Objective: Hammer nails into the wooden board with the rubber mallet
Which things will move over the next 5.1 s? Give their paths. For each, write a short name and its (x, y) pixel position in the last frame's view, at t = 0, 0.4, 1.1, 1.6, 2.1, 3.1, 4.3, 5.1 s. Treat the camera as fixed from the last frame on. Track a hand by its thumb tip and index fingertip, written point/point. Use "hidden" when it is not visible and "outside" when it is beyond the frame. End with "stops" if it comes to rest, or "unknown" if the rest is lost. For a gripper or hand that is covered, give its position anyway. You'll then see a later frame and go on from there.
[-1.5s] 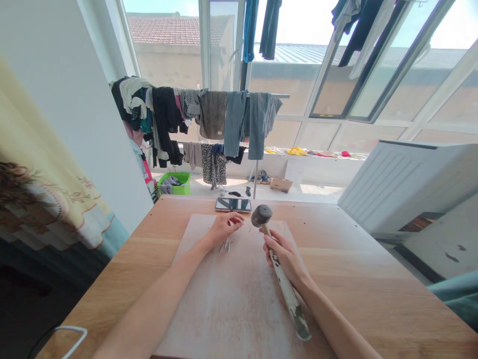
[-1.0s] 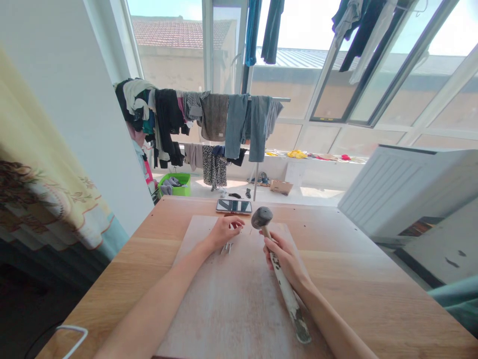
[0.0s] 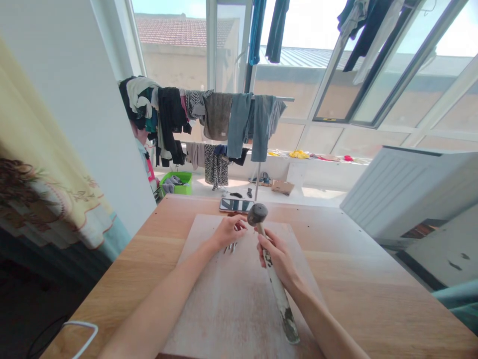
metal nail: hidden hidden hidden hidden (236, 243) (238, 227) hidden hidden
metal nail: hidden hidden hidden hidden hidden hidden (228, 244) (229, 225)
left hand: (245, 231)/(249, 224) (245, 231)/(249, 224) (242, 230)/(246, 226) (231, 246)/(234, 242) (232, 248)/(236, 243) (236, 229)/(239, 227) (225, 245)/(225, 243) (229, 226)/(230, 225)
right hand: (258, 234)/(253, 233) (258, 234)/(253, 233) (251, 238)/(249, 239) (253, 237)/(251, 238) (253, 237)/(251, 238) (251, 239)/(250, 241) (248, 239)/(247, 240) (248, 238)/(245, 238)

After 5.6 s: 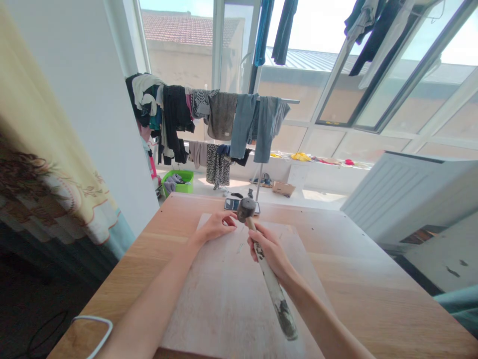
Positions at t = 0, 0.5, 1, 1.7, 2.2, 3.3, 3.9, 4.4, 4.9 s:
rubber mallet: (264, 262) (258, 271) (264, 264) (266, 261) (260, 262) (251, 265) (262, 258) (259, 258) (258, 262)
metal nail: hidden hidden hidden (241, 249) (232, 223) (229, 228) (232, 230) stops
metal nail: hidden hidden hidden hidden (237, 251) (237, 251) (242, 251) (224, 223) (222, 225)
left hand: (236, 229)/(240, 222) (234, 229)/(239, 223) (234, 233)/(231, 228) (236, 251)/(241, 247) (229, 225)/(232, 222) (228, 229)/(231, 224) (237, 256)/(242, 250) (222, 226)/(222, 225) (220, 227)/(221, 226)
right hand: (248, 231)/(248, 236) (244, 238)/(242, 242) (253, 232)/(251, 236) (258, 231)/(257, 236) (251, 233)/(250, 237) (238, 236)/(238, 240) (256, 227)/(255, 234) (252, 229)/(251, 236) (249, 231)/(249, 237)

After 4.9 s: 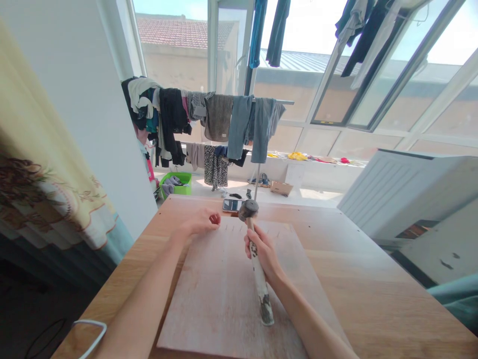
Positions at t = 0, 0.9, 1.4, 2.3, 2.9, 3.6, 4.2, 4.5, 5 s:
rubber mallet: (256, 259) (235, 262) (250, 279) (275, 296) (275, 296) (275, 296) (309, 300) (311, 297) (311, 297)
wooden board: (243, 279) (243, 279) (243, 279) (255, 283) (359, 292) (275, 291) (260, 282) stops
metal nail: (220, 224) (216, 227) (223, 229) (238, 234) (238, 234) (238, 234) (238, 234) (238, 234) (235, 232)
left hand: (218, 227)/(219, 226) (216, 228)/(218, 225) (217, 231)/(220, 216) (212, 301)/(220, 277) (338, 331)/(335, 300) (220, 305)/(230, 289) (205, 308)/(213, 290) (222, 255)/(224, 245) (236, 233)/(236, 235)
right hand: (246, 229)/(247, 235) (221, 233)/(222, 237) (238, 245)/(238, 241) (318, 332)/(310, 309) outside/(451, 329) (365, 332)/(344, 304) (318, 295)/(299, 294) (312, 260)/(296, 257) (292, 235)/(285, 234)

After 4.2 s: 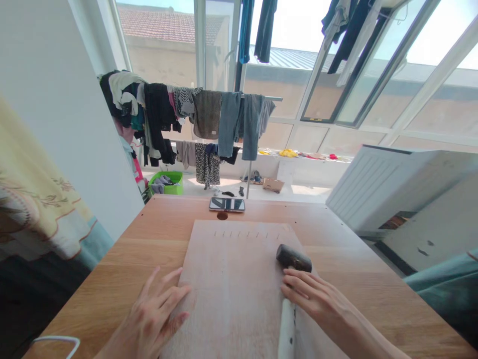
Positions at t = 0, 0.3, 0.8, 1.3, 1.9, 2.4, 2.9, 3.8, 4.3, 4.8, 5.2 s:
rubber mallet: (289, 297) (291, 294) (291, 294) (291, 294) (291, 294) (291, 294) (291, 294) (291, 294) (291, 294) (284, 298) (309, 297)
wooden board: (243, 284) (243, 284) (243, 284) (243, 284) (243, 284) (243, 284) (243, 284) (157, 281) (202, 284) (236, 282) (236, 282)
metal nail: hidden hidden hidden hidden hidden hidden (227, 264) (227, 264) (227, 264) (221, 268) (223, 252)
left hand: (182, 313)/(192, 294) (203, 256)/(205, 246) (219, 232)/(220, 234) (225, 233)/(227, 232) (234, 230)/(236, 233) (243, 232)/(243, 235) (192, 280)/(200, 267) (85, 286)/(90, 272) (144, 316)/(148, 293) (219, 265)/(219, 265) (220, 253)/(221, 259)
right hand: (297, 293)/(279, 292) (292, 257)/(277, 255) (276, 233)/(270, 232) (264, 231)/(264, 239) (250, 233)/(251, 241) (253, 234)/(252, 241) (291, 252)/(285, 247) (225, 303)/(221, 272) (276, 299)/(272, 286) (276, 302)/(273, 279) (303, 296)/(302, 273)

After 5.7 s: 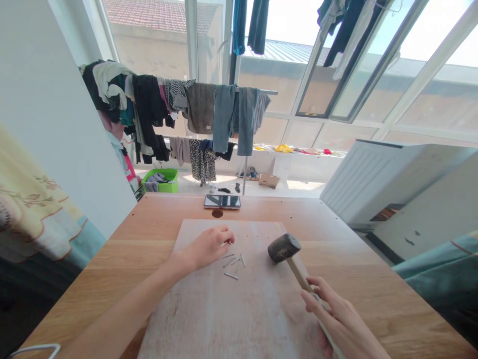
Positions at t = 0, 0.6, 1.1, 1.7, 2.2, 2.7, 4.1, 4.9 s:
rubber mallet: (308, 289) (302, 288) (306, 288) (309, 291) (304, 290) (302, 283) stops
metal nail: (232, 242) (251, 238) (262, 237) (270, 233) (271, 238) stops
metal nail: hidden hidden hidden hidden hidden hidden (242, 260) (256, 236)
left hand: (227, 245)/(232, 247) (247, 243)/(252, 245) (261, 238)/(265, 242) (269, 235)/(274, 231) (269, 237)/(273, 237) (271, 237)/(272, 238) (263, 249)/(255, 241) (258, 243)/(257, 238)
right hand: (303, 290)/(298, 283) (295, 293)/(293, 277) (293, 285)/(292, 272) (296, 283)/(293, 273) (288, 261)/(290, 265) (294, 257)/(288, 262) (289, 260)/(285, 267) (289, 260)/(286, 268)

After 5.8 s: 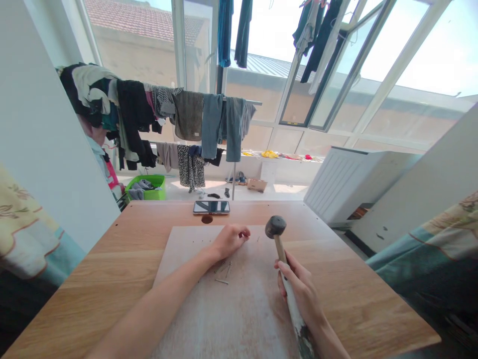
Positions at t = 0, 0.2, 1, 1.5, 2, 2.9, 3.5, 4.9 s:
rubber mallet: (288, 283) (287, 279) (272, 286) (272, 286) (275, 283) (273, 285) (273, 286) (263, 289)
left hand: (247, 238)/(251, 239) (247, 239)/(251, 235) (248, 239)/(252, 231) (247, 240)/(252, 232) (223, 261)/(229, 251) (233, 242)/(240, 246) (237, 235)/(241, 233) (234, 241)/(241, 235)
right hand: (279, 259)/(273, 257) (275, 256)/(270, 257) (263, 263)/(257, 257) (263, 263)/(256, 258) (267, 262)/(261, 259) (265, 263)/(259, 257) (264, 263)/(258, 257) (253, 269)/(247, 255)

